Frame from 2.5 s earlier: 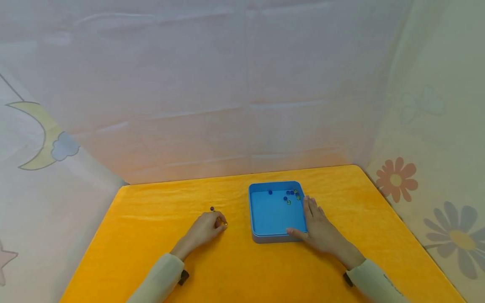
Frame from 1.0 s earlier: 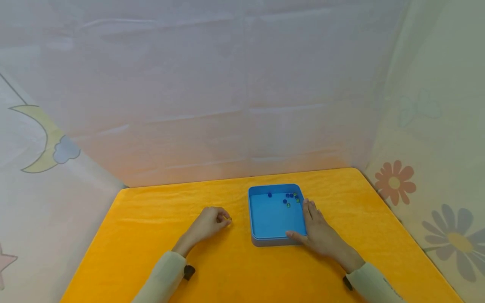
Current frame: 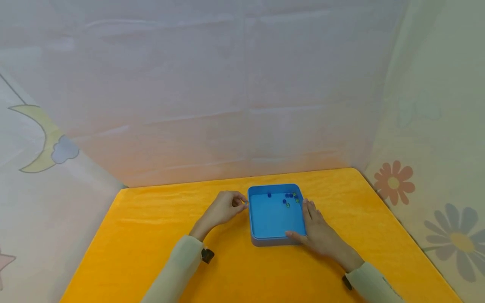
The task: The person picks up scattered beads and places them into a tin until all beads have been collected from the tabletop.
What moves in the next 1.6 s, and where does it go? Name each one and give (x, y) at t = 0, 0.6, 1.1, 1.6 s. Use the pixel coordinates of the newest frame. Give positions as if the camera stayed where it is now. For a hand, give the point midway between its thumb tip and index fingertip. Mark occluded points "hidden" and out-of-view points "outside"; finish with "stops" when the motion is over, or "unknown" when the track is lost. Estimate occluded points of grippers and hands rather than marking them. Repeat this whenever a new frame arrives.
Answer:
clear greenish glass bead: (247, 204) (257, 200) (268, 196) (274, 191)
left hand: (252, 206) (263, 203) (274, 198) (281, 193)

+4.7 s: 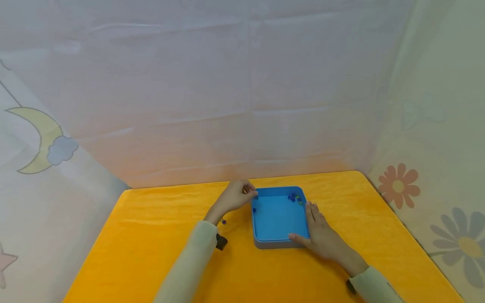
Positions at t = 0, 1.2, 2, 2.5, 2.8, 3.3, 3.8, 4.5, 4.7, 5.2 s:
dark blue glass bead: (214, 213) (214, 213) (214, 213) (214, 212) (214, 213) (212, 213) (212, 213) (212, 207) (213, 206) (221, 202)
left hand: (262, 194) (217, 213) (219, 214) (219, 215) (219, 216) (217, 216) (217, 215) (216, 209) (217, 208) (226, 205)

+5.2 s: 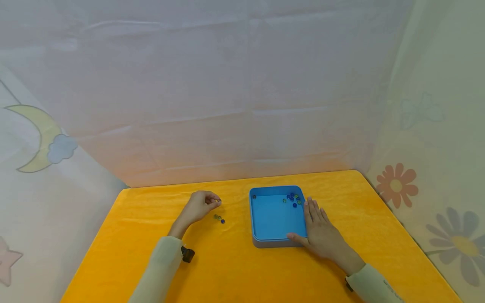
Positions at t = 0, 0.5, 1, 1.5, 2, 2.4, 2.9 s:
dark blue glass bead: (220, 201) (230, 198) (242, 199) (256, 195) (270, 192) (277, 191) (284, 190)
left hand: (225, 204) (235, 201) (249, 200) (262, 197) (276, 194) (283, 193) (290, 192)

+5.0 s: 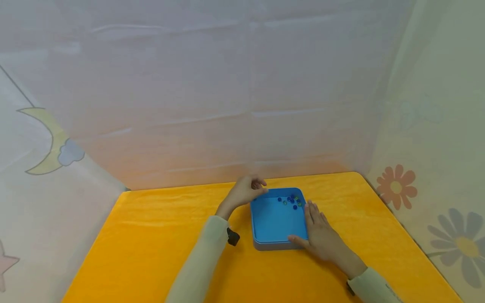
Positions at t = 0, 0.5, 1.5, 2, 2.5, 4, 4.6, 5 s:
clear greenish glass bead: (216, 219) (216, 219) (216, 219) (216, 219) (216, 219) (216, 217) (221, 210) (229, 205)
left hand: (272, 189) (251, 197) (220, 218) (220, 221) (221, 222) (220, 218) (227, 211) (235, 207)

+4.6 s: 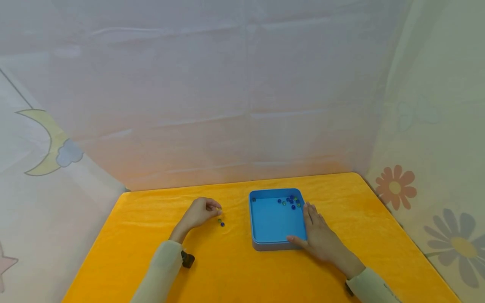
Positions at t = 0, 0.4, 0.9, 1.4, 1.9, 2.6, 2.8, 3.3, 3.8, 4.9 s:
clear greenish glass bead: (220, 210) (228, 206) (244, 201) (262, 197) (276, 195) (283, 194) (285, 195) (286, 196) (287, 196) (298, 219)
left hand: (226, 212) (234, 208) (250, 203) (268, 200) (282, 196) (289, 194) (291, 195) (292, 196) (292, 197) (276, 193)

